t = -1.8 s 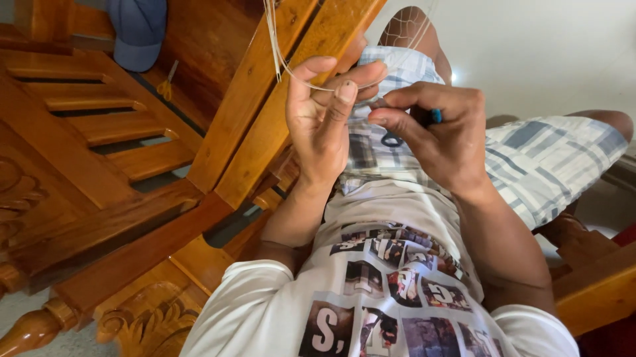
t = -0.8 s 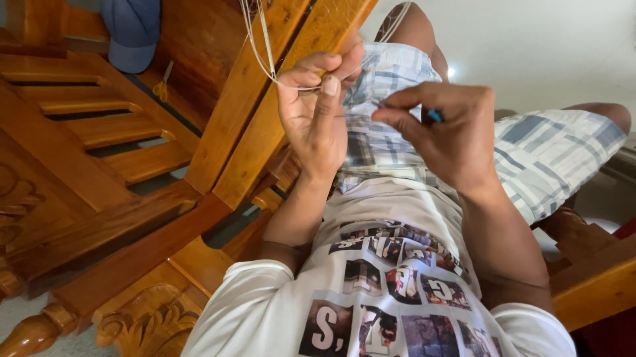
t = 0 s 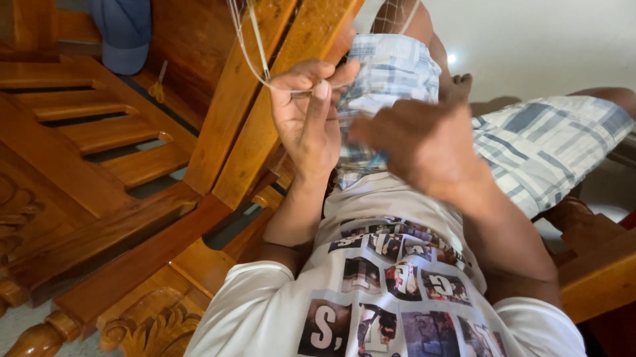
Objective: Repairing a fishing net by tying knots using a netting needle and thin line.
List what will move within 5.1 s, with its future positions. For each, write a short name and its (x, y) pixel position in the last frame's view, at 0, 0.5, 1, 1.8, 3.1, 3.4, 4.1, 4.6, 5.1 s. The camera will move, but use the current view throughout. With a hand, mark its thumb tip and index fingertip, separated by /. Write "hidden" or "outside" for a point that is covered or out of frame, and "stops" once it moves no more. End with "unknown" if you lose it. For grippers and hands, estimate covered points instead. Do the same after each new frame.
blue netting needle: (425, 81) (433, 60) (441, 39) (454, 87) (408, 111) (393, 119) (445, 143) (402, 172) (390, 145)
clear fishing net with white edge line: (313, 91) (315, 84) (312, 69) (365, 84) (363, 111) (365, 108) (351, 104) (348, 123) (350, 129)
left hand: (329, 90)/(312, 81) (329, 82)/(318, 78) (328, 70)/(312, 44) (374, 88)/(378, 81) (383, 117)/(382, 106) (379, 124)/(384, 108) (379, 102)/(358, 94) (381, 114)/(355, 115) (373, 116)/(353, 113)
right hand: (383, 124)/(358, 127) (341, 174)/(330, 168) (394, 36)/(392, 40) (403, 77)/(402, 77) (420, 97)/(429, 101) (388, 129)/(395, 122) (432, 148)/(452, 122) (397, 169)/(396, 147) (411, 77)/(425, 88)

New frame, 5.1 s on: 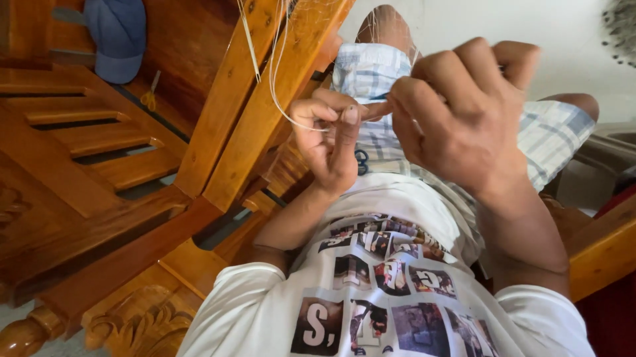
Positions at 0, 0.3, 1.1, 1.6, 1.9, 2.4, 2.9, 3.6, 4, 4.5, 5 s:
blue netting needle: (370, 141) (363, 127) (399, 186) (460, 158) (493, 119) (472, 151) (476, 117) (467, 95) (465, 69) (459, 71) (446, 99)
clear fishing net with white edge line: (331, 129) (331, 127) (318, 103) (319, 101) (330, 112) (338, 125) (348, 134) (331, 122) (341, 94) (353, 96) (337, 113)
left hand: (352, 115)/(333, 113) (352, 118)/(329, 112) (337, 91)/(305, 87) (338, 94)/(307, 81) (358, 112)/(325, 92) (377, 123)/(346, 119) (374, 133)/(343, 128) (364, 117)/(333, 113) (355, 96)/(334, 86) (349, 93)/(343, 68) (353, 116)/(346, 84)
right hand: (386, 77)/(399, 86) (367, 120)/(369, 116) (376, 164)/(369, 154) (403, 163)/(396, 148) (440, 120)/(422, 111) (424, 162)/(402, 142) (429, 114)/(406, 108) (427, 90)/(411, 72) (427, 67)/(426, 59) (429, 67)/(425, 62) (415, 108)/(401, 101)

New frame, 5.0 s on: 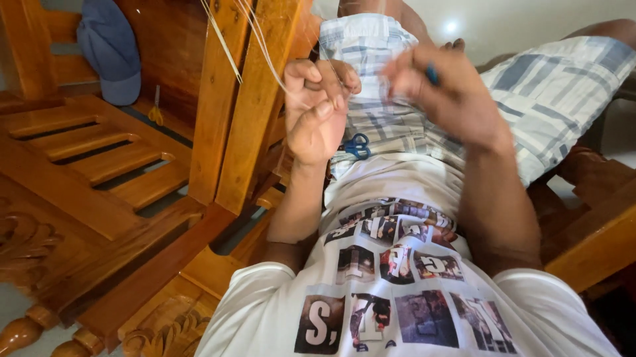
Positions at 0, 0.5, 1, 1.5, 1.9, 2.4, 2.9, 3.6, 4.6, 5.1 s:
blue netting needle: (431, 73) (369, 195) (359, 98) (340, 121) (441, 54) (452, 92) (462, 124) (392, 63) (435, 53) (423, 62)
clear fishing net with white edge line: (313, 105) (316, 119) (316, 121) (310, 122) (314, 125) (309, 132) (322, 121) (313, 109) (325, 86) (321, 101)
left hand: (332, 105)/(317, 73) (343, 131)/(322, 72) (321, 125)/(354, 81) (302, 117)/(365, 95) (318, 155)/(363, 118) (337, 162)/(367, 118) (347, 128)/(364, 117) (326, 108)/(340, 105) (339, 73)/(348, 64) (340, 97)/(342, 80)
right hand: (397, 88)/(384, 81) (358, 226)/(341, 174) (369, 97)/(373, 91) (342, 123)/(351, 101) (324, 96)/(327, 106) (394, 163)/(383, 162) (399, 144)/(425, 98) (353, 76)/(342, 70) (395, 58)/(399, 50) (380, 64)/(385, 52)

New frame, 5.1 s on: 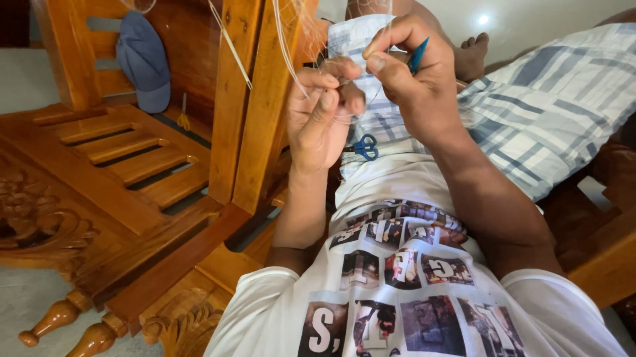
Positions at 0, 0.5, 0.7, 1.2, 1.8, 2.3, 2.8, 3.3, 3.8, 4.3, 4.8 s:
blue netting needle: (417, 58) (405, 69) (404, 66) (419, 106) (436, 161) (426, 170) (409, 154) (392, 140) (377, 128) (412, 98) (403, 117)
blue-handled scissors: (359, 148) (359, 148) (359, 148) (359, 148) (359, 148) (359, 148) (359, 148) (369, 131) (364, 123) (354, 105) (369, 109)
clear fishing net with white edge line: (317, 103) (319, 100) (321, 99) (314, 74) (322, 88) (324, 114) (304, 93) (300, 72) (288, 61) (307, 97) (318, 109)
left hand: (334, 98)/(334, 81) (332, 96)/(335, 84) (334, 93)/(337, 76) (330, 64)/(336, 30) (343, 83)/(355, 74) (342, 120)/(361, 121) (317, 95)/(325, 88) (311, 76)/(319, 65) (297, 66)/(302, 53) (322, 97)/(315, 84) (335, 116)/(328, 102)
right hand: (374, 63)/(379, 51) (364, 72)/(368, 70) (362, 70)/(367, 69) (362, 101)/(366, 84) (372, 150)/(362, 142) (375, 154)/(354, 152) (346, 163)/(351, 164) (353, 158)/(357, 156) (349, 138)/(336, 133) (353, 100)/(351, 90) (357, 102)/(354, 97)

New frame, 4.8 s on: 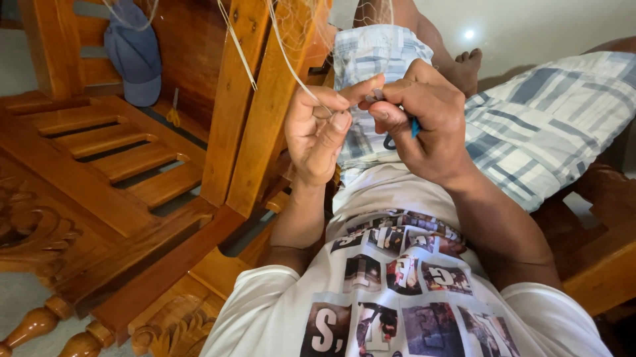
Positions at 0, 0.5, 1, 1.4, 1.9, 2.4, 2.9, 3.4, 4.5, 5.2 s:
blue netting needle: (414, 127) (372, 166) (420, 4) outside outside (557, 19) (591, 4) (565, 29) (377, 146) outside
blue-handled scissors: (385, 117) (378, 151) (374, 167) stops
clear fishing net with white edge line: (331, 112) (304, 107) (316, 81) outside (327, 17) (338, 70) (289, 77) (291, 67) (304, 109) (298, 101)
left hand: (348, 121)/(342, 106) (315, 105)/(313, 94) (320, 83)/(316, 75) outside (349, 11)/(316, 15) (323, 43)/(366, 20) (287, 81)/(280, 64) (265, 54)/(287, 64) (330, 149)/(302, 107) (344, 101)/(302, 98)
right hand: (371, 109)/(367, 103) (367, 156)/(363, 159) (399, 18)/(368, 16) outside outside (500, 49)/(536, 28) (515, 15)/outside (494, 28)/(547, 7) (360, 157)/(352, 141) outside

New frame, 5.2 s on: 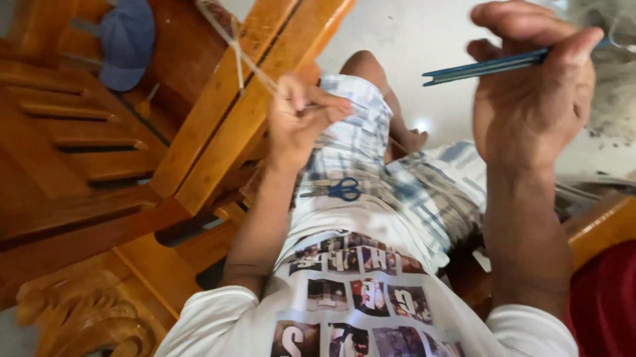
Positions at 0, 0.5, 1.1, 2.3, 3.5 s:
blue netting needle: (512, 61) (467, 94) (462, 83) (398, 109) (396, 55)
clear fishing net with white edge line: (298, 105) (312, 92) (298, 107) (298, 105) (297, 101)
left hand: (339, 114)/(302, 103) (343, 82)/(301, 81) (342, 100)/(299, 101) (334, 107)/(288, 100) (306, 103)/(292, 97)
right hand: (582, 46)/(508, 31) (548, 43)/(482, 88) (422, 91)/(424, 71) (344, 98)/(352, 96) (352, 71)/(354, 60)

